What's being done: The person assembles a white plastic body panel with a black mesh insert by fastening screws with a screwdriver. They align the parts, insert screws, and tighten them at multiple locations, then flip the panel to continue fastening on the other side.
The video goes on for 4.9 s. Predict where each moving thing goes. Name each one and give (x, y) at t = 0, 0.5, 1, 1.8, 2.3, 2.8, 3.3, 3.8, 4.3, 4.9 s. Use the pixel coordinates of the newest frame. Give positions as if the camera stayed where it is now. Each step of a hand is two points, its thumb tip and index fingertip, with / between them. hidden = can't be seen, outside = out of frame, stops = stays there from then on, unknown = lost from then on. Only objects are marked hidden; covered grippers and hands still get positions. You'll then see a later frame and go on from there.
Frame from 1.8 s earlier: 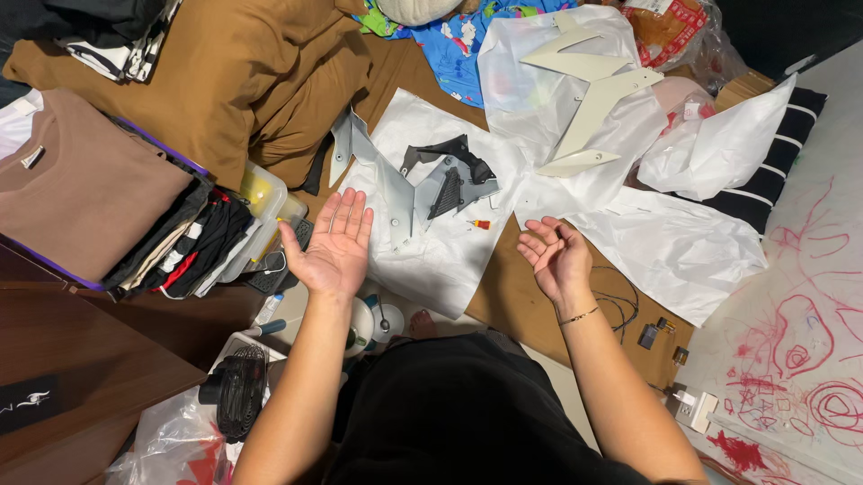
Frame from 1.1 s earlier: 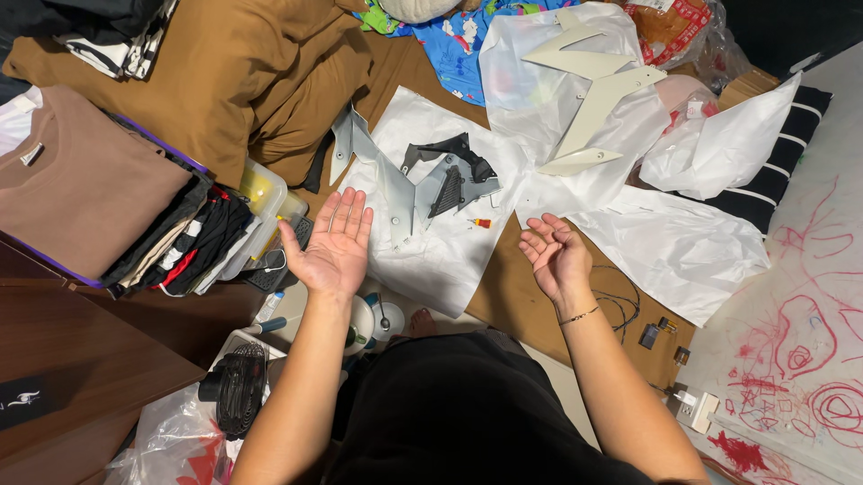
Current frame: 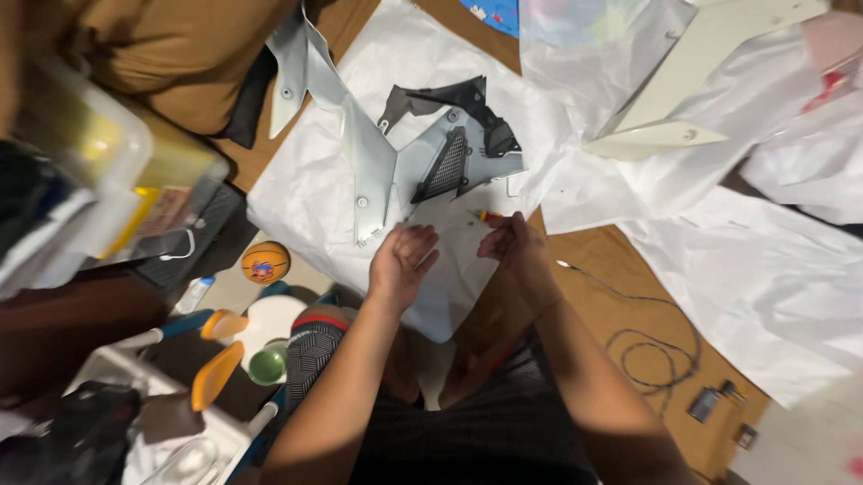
white plastic body panel with black mesh insert: (402, 155) (402, 155) (412, 200) (419, 194) (412, 186) (414, 180) (414, 180) (414, 180) (408, 177) (404, 175)
stubby red and yellow screwdriver: (491, 218) (491, 218) (491, 218) (491, 218) (491, 218) (498, 233) (501, 222) (527, 237) (531, 229) (531, 229)
left hand: (397, 226)/(421, 227) (414, 191)/(412, 189) (417, 199)/(419, 199) (440, 207)/(431, 208) (465, 238)/(449, 236) (485, 249)/(485, 249) (487, 257)/(485, 243) (467, 202)/(469, 204) (450, 171)/(455, 161) (447, 172)/(446, 164)
right hand: (521, 214)/(494, 225) (497, 179)/(494, 188) (494, 177)/(486, 171) (520, 177)/(516, 179) (503, 180)/(504, 181) (506, 252)/(501, 247) (502, 234)/(501, 228) (540, 242)/(540, 237) (481, 184)/(478, 182) (471, 177)/(472, 172)

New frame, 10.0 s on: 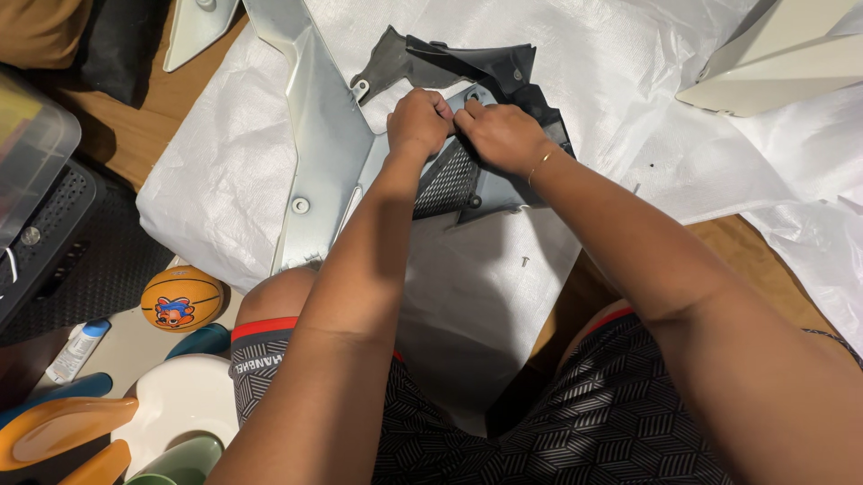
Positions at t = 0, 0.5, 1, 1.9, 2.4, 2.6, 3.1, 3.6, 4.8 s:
stubby red and yellow screwdriver: hidden hidden (608, 220) (479, 121) (480, 118) (481, 115) (480, 121) (474, 112) (471, 111)
left hand: (449, 128)/(448, 123) (455, 125)/(448, 121) (459, 125)/(458, 118) (466, 132)/(449, 108) (468, 125)/(455, 103) (467, 128)/(460, 102) (459, 120)/(457, 89) stops
right hand: (472, 133)/(471, 124) (466, 126)/(471, 108) (614, 236)/(602, 205) (503, 131)/(484, 109) (499, 128)/(484, 105) (499, 124)/(484, 102) (497, 129)/(483, 109) (496, 124)/(480, 103) (471, 121)/(496, 93)

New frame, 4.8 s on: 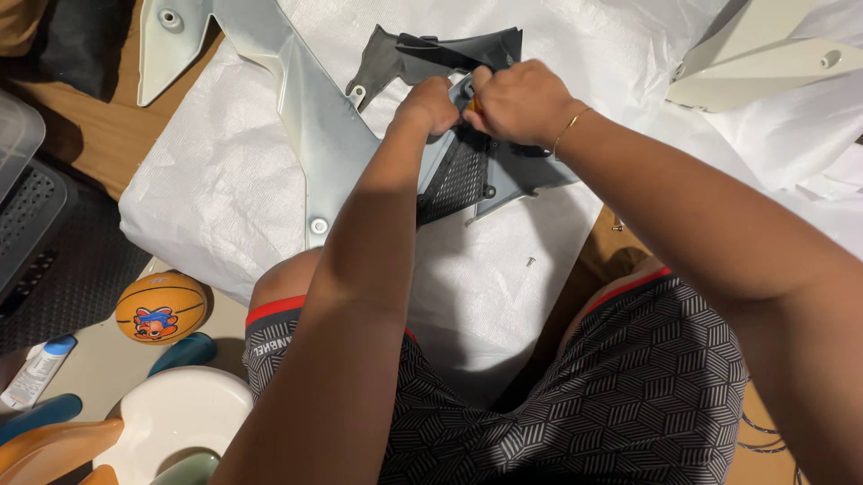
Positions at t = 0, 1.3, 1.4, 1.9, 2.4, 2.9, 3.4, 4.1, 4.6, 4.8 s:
right hand: (471, 116)/(495, 88) (483, 116)/(482, 95) (481, 114)/(486, 96) (481, 118)/(486, 93) (485, 113)/(481, 82) (481, 114)/(493, 82) (467, 106)/(495, 99) (476, 116)/(486, 90) (472, 113)/(498, 110) (473, 116)/(478, 94)

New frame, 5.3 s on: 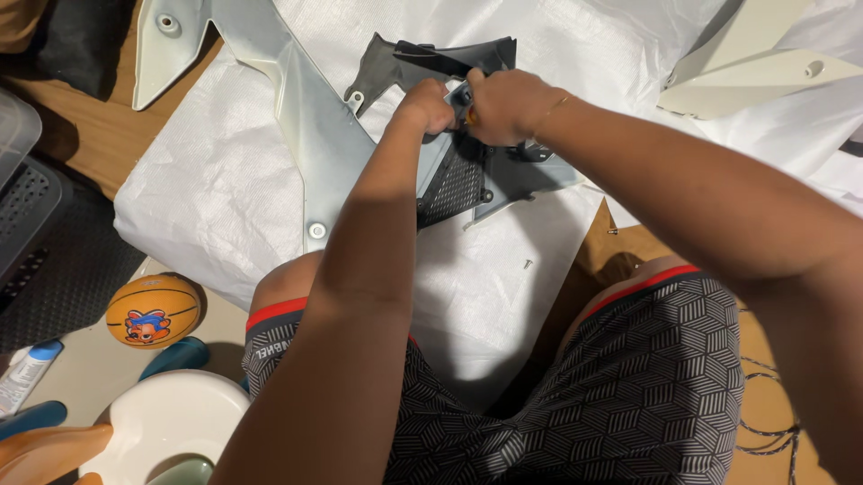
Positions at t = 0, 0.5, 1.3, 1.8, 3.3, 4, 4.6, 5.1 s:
right hand: (474, 121)/(484, 85) (466, 116)/(492, 123) (479, 123)/(485, 93) (469, 116)/(502, 116) (497, 126)/(493, 100) (485, 125)/(482, 112) (483, 120)/(481, 106) (484, 126)/(478, 100)

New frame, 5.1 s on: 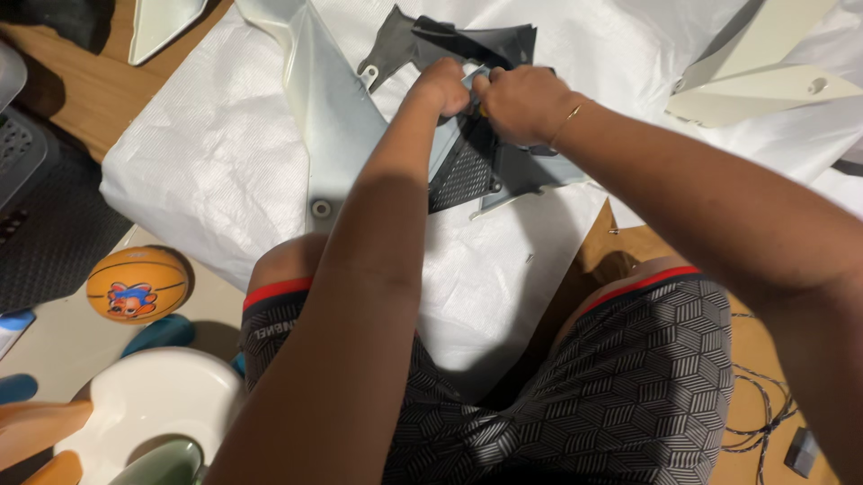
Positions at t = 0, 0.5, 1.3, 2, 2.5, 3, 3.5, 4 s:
white plastic body panel with black mesh insert: (384, 132) (380, 125) outside outside outside outside outside outside
stubby red and yellow screwdriver: (481, 108) (484, 110) outside outside outside hidden outside outside
left hand: (462, 106)/(457, 90) (467, 106)/(460, 80) outside outside (530, 152)/(486, 105) (597, 72)/outside (524, 24)/outside outside
right hand: (495, 116)/(490, 89) (477, 107)/(504, 94) outside outside outside unknown

